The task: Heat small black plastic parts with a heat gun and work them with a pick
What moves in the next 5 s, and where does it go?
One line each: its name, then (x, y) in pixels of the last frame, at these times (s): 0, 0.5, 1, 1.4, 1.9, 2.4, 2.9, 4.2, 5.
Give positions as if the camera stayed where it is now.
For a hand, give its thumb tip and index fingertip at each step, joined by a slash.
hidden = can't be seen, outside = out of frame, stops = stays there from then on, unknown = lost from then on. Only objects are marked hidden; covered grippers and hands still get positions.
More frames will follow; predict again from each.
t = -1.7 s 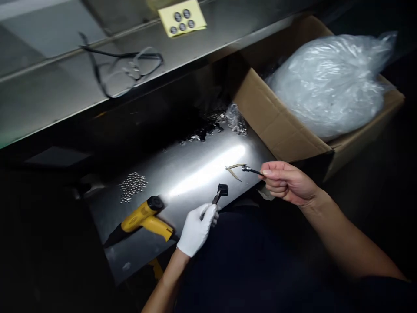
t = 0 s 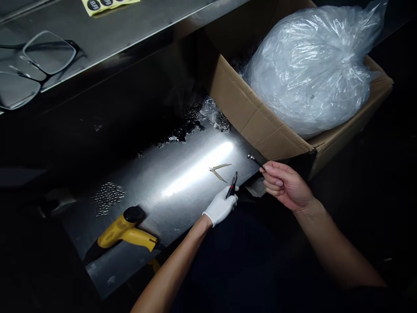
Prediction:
red and black handled pliers: (232, 187) (173, 199) (160, 237) (155, 245) (163, 233) (180, 223) (166, 206) (161, 193) (162, 190)
L-shaped metal pick: (262, 166) hidden hidden hidden hidden (154, 208) (142, 200) (160, 184) (163, 180)
small metal insert: (250, 157) (210, 183) (174, 195) (167, 201) (169, 198) (176, 186) stops
left hand: (237, 199)/(238, 190) (204, 200)/(202, 196) (175, 245)/(177, 226) (169, 257)/(172, 232) (173, 246)/(176, 225) (187, 233)/(188, 222) (168, 214)/(162, 209) (157, 201)/(155, 193) (159, 197)/(160, 188)
right hand: (265, 168)/(262, 173) (226, 194)/(226, 199) (184, 215)/(184, 212) (175, 223)/(164, 220) (169, 213)/(160, 212) (189, 194)/(192, 189) (187, 187)/(187, 186) (183, 191)/(180, 188) (184, 188)/(181, 185)

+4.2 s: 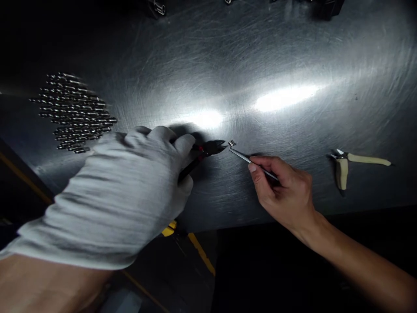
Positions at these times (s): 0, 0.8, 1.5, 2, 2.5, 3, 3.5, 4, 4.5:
red and black handled pliers: (201, 152) (205, 145) (207, 149) (214, 157) hidden hidden hidden hidden hidden
L-shaped metal pick: (255, 164) (270, 149) (283, 150) (315, 164) hidden hidden hidden hidden hidden
cream-handled cutters: (352, 163) (352, 163) (352, 163) (352, 163) (345, 171) hidden hidden hidden hidden
small metal insert: (232, 143) (232, 143) (232, 143) (235, 134) hidden hidden hidden hidden hidden
left hand: (192, 170)/(187, 144) (198, 163)/(201, 139) (200, 167)/(199, 153) (228, 170)/(212, 170) unknown
right hand: (255, 170)/(251, 162) (260, 164)/(257, 156) (260, 164)/(256, 156) (263, 168)/(258, 158) (342, 187)/(353, 164) unknown

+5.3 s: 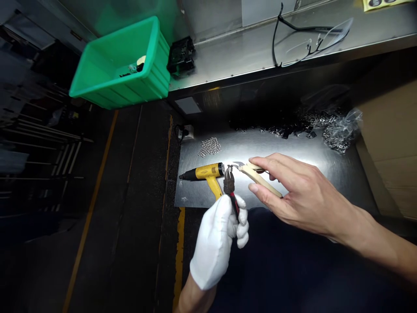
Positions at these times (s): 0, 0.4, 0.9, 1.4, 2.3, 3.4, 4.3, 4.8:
cream-handled cutters: (256, 177) (257, 180) (259, 179) (258, 176) (259, 174) (269, 173) (258, 181) (257, 174)
small metal insert: (230, 168) (231, 170) (233, 168) (234, 167) (234, 165) (233, 167) (238, 167) (239, 167)
left hand: (226, 195)/(245, 207) (226, 196)/(245, 209) (224, 194)/(247, 211) (227, 193)/(249, 209) (228, 189)/(248, 205) (235, 196)/(234, 188) (237, 194)/(235, 189) (238, 194)/(239, 193)
right hand: (257, 187)/(249, 164) (257, 189)/(249, 166) (260, 188)/(253, 165) (261, 183)/(254, 162) (264, 184)/(255, 163) (247, 172)/(246, 170) (251, 169)/(246, 173) (248, 172)/(245, 171)

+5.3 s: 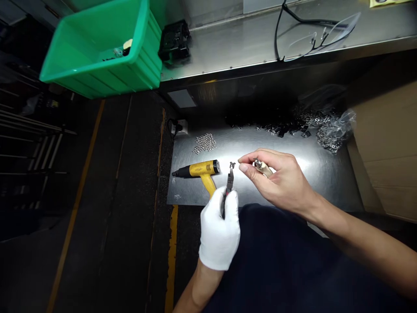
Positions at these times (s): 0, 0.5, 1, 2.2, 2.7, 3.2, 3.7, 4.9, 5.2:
cream-handled cutters: (266, 170) (257, 174) (264, 165) (252, 187) (252, 187) (250, 182) (252, 183) (261, 190) (262, 189)
left hand: (232, 194)/(236, 199) (233, 193)/(231, 187) (231, 195)/(237, 199) (230, 194)/(231, 184) (230, 195)/(232, 186) (231, 198)/(239, 197) (232, 200)/(241, 214) (226, 191)/(250, 207) (225, 191)/(249, 209)
right hand: (245, 167)/(239, 166) (249, 170)/(243, 171) (251, 166)/(249, 170) (237, 181)/(245, 193) (239, 181)/(244, 194) (242, 182)/(251, 198) (247, 186)/(249, 202) (248, 180)/(250, 199) (248, 179)/(250, 198)

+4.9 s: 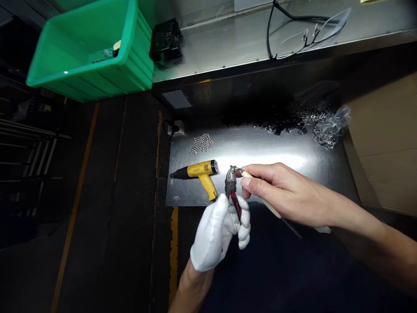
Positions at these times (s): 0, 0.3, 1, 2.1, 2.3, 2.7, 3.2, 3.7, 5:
red and black handled pliers: (231, 196) (231, 196) (228, 200) (227, 201) (228, 202) (230, 206) (230, 208) (231, 202) (213, 203)
cream-handled cutters: (257, 190) (259, 189) (255, 182) (262, 194) (263, 193) (270, 196) (266, 192) (269, 194) (246, 189)
small metal insert: (233, 169) (233, 168) (232, 172) (231, 172) (233, 174) (237, 177) (238, 179) (236, 176) (216, 174)
left hand: (223, 192)/(247, 207) (222, 192)/(246, 209) (219, 197)/(241, 220) (219, 196)/(240, 221) (219, 197)/(243, 221) (221, 200)/(246, 227) (226, 202)/(239, 234) (228, 200)/(232, 225) (205, 198)/(202, 227)
right hand: (244, 181)/(246, 200) (244, 179)/(247, 198) (246, 185)/(254, 205) (244, 185)/(250, 204) (246, 187)/(253, 206) (251, 189)/(258, 211) (251, 194)/(260, 215) (250, 189)/(252, 210) (227, 180)/(225, 200)

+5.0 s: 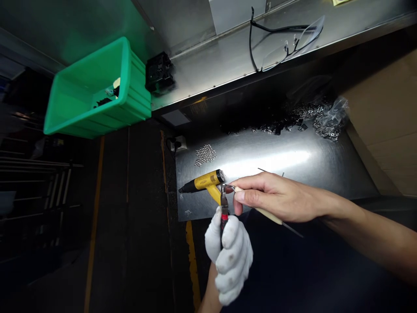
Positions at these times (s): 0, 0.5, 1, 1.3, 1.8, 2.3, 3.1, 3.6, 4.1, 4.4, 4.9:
red and black handled pliers: (225, 217) (225, 222) (224, 225) (193, 185) (197, 170) (197, 168) (245, 171) (249, 178) (256, 187) (254, 193) (256, 191)
cream-handled cutters: (255, 204) (252, 202) (248, 194) (270, 203) (287, 206) (288, 202) (284, 164) (287, 170) (287, 170) (287, 170) hidden
small metal insert: (223, 187) (224, 192) (221, 194) (192, 168) hidden hidden hidden hidden hidden hidden hidden
small black plastic part: hidden hidden hidden hidden hidden hidden hidden (279, 132) (275, 166) (270, 174) (267, 179)
left hand: (216, 213)/(217, 243) (224, 221)/(236, 250) (220, 217)/(234, 248) (190, 182)/(205, 192) (202, 172)/(199, 168) (199, 172)/(195, 168) (251, 178)/(249, 174) (258, 189)/(255, 180) (257, 204)/(254, 182) (253, 208)/(251, 187) (255, 209)/(254, 191)
right hand: (235, 197)/(236, 215) (240, 206)/(243, 225) (236, 194)/(234, 211) (256, 192)/(247, 198) (281, 192)/(269, 191) (281, 188)/(269, 188) (280, 145)/(283, 141) (274, 133)/(276, 130) (274, 172)/(274, 161) (272, 180)/(267, 172) (272, 183)/(263, 178)

